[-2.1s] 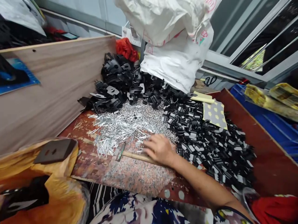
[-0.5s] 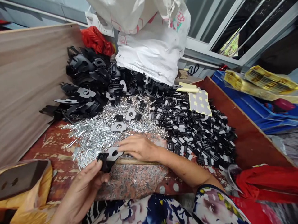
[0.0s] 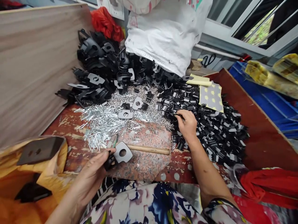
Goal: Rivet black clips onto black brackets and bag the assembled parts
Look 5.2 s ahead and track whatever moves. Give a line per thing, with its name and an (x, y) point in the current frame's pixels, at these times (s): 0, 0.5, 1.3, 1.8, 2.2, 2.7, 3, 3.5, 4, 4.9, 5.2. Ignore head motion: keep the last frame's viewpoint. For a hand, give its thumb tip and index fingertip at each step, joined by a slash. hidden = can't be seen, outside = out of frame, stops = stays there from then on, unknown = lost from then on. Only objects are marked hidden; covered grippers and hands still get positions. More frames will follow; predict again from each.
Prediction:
black bracket with round hole: (119, 155) (118, 159) (112, 166) (111, 169) (111, 170) (120, 166) (123, 160) (125, 159) (120, 161) (119, 155) (122, 155)
small black clip: (178, 116) (161, 135) (157, 135) (158, 137) (159, 138) (161, 139) stops
small black clip: hidden hidden hidden hidden hidden hidden (171, 138) (128, 153) (122, 157) stops
left hand: (111, 151)/(116, 150) (112, 157)/(115, 155) (103, 164)/(108, 162) (101, 166)/(106, 164) (103, 167)/(107, 165) (110, 166)/(114, 166) (117, 165)/(119, 165) (124, 160)/(129, 162) (119, 161)/(125, 162) (116, 161)/(119, 163) (120, 160)/(120, 164)
right hand: (176, 115)/(174, 114) (162, 133)/(157, 133) (160, 139)/(156, 136) (161, 139)/(155, 133) (166, 146)/(159, 146) (160, 138)/(158, 137) (166, 137)/(163, 134) (130, 151)/(124, 153) (128, 157)/(115, 151) (142, 128)/(142, 131) (142, 128)/(143, 128)

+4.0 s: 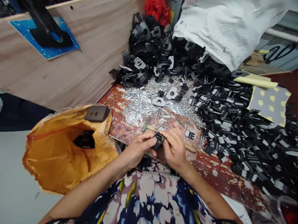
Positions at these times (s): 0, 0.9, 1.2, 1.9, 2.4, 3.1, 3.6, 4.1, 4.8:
wooden-handled hammer: (154, 129) (154, 129) (154, 129) (154, 129) (154, 129) (154, 129) (154, 129) (154, 129) (165, 136)
black bracket with round hole: (158, 141) (155, 136) (157, 136) (158, 133) (154, 133) (151, 132) (144, 137) (145, 132) (120, 152)
small black clip: (160, 138) (154, 138) (156, 139) (155, 136) (149, 137) (146, 137) (143, 140) (141, 139) (116, 146)
thin silver rivet pin: hidden hidden hidden hidden (167, 111) (160, 133) (142, 133) (141, 134) hidden
left hand: (159, 140)/(161, 143) (153, 140)/(152, 142) (156, 140)/(154, 143) (159, 138)/(153, 144) (151, 136)/(149, 139) (147, 130)/(147, 136) (142, 129)/(144, 130) (141, 130)/(143, 131) (119, 146)/(122, 141)
right hand: (164, 140)/(155, 131) (173, 119)/(172, 122) (173, 119)/(173, 120) (167, 130)/(163, 130) (173, 114)/(169, 113) (162, 133)/(161, 133) (147, 134)/(142, 134) (144, 137)/(137, 135) (162, 144)/(161, 140)

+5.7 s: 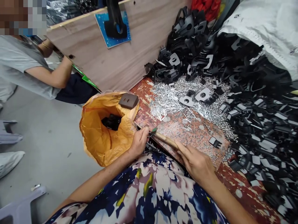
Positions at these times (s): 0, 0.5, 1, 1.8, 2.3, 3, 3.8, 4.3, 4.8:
wooden-handled hammer: (173, 144) (176, 143) (184, 143) stops
black bracket with round hole: (187, 100) (187, 100) (186, 100) (178, 140) (179, 139) (186, 137) (177, 130) stops
small black clip: (215, 142) (215, 142) (215, 142) (214, 142) (222, 138) (187, 135) (175, 132) (171, 134) (171, 134)
right hand: (186, 153)/(180, 140) (183, 150)/(178, 139) (186, 107)/(187, 105) (221, 146)/(213, 134) (229, 142)/(227, 133) (199, 135)/(192, 130) (190, 125)/(181, 121) (215, 119)/(211, 115) (220, 133)/(215, 131)

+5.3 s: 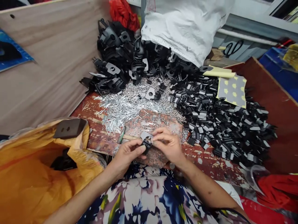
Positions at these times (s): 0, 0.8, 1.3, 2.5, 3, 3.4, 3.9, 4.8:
wooden-handled hammer: (136, 139) (136, 139) (136, 139) (136, 139) (142, 142) (138, 145) (134, 147) (147, 144)
black bracket with round hole: (147, 140) (141, 142) (133, 142) (131, 140) (110, 162) (111, 161) (108, 162) hidden
small black clip: (147, 143) (137, 145) (129, 148) (127, 149) (101, 157) hidden hidden hidden
thin silver rivet pin: hidden (158, 125) (136, 145) (127, 146) hidden hidden hidden hidden
left hand: (146, 147)/(145, 150) (139, 144)/(134, 150) (130, 139)/(130, 146) (127, 140)/(128, 144) (105, 159)/(107, 151) (106, 150)/(113, 155) (103, 150)/(106, 160) (72, 153)/(72, 148)
right hand: (154, 140)/(152, 140) (161, 128)/(158, 131) (138, 143)/(137, 145) (134, 149)/(126, 153) (139, 147)/(137, 144) (150, 149)/(144, 143) (146, 154)/(136, 145) (161, 97)/(152, 91)

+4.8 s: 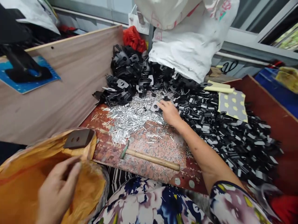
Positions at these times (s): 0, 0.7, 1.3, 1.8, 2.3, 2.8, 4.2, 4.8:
black bracket with round hole: (157, 106) (137, 148) (150, 150) (148, 153) (143, 153) (137, 153) (134, 150) (117, 177)
small black clip: hidden (172, 110) (156, 146) (148, 156) (141, 156) (133, 159) (125, 164) (105, 172)
left hand: (83, 165)/(83, 159) (138, 154)/(136, 160) (153, 153)/(152, 155) (147, 156)/(148, 159) (142, 159)/(142, 159) (135, 159)/(131, 165) (126, 154)/(128, 158) (107, 172)/(113, 166)
right hand: (166, 110)/(158, 105) (175, 111)/(169, 111) (159, 144)/(155, 144) (152, 160)/(145, 152) (158, 142)/(156, 145) (162, 163)/(161, 158) (130, 162)/(126, 166) (141, 165)/(142, 160)

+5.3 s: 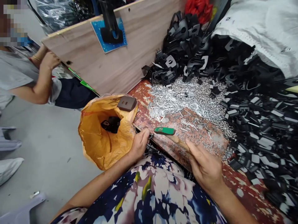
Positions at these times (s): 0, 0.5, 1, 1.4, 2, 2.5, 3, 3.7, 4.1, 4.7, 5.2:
wooden-handled hammer: (180, 142) (169, 144) (182, 147) stops
black bracket with round hole: hidden hidden hidden (193, 73) (174, 124) (169, 118) (194, 131) (185, 137) (180, 132) (180, 145) (171, 139)
small black clip: hidden hidden hidden hidden (224, 89) (225, 86) (199, 131) (188, 139) (181, 136) (180, 152) (166, 143)
right hand: (189, 153)/(182, 139) (181, 152)/(172, 140) (202, 116)/(196, 117) (195, 75)/(191, 77) (203, 104)/(196, 101) (226, 90)/(220, 87) (198, 131)/(189, 126) (194, 140)/(185, 134) (202, 130)/(201, 132) (181, 162)/(183, 161) (191, 149)/(190, 148)

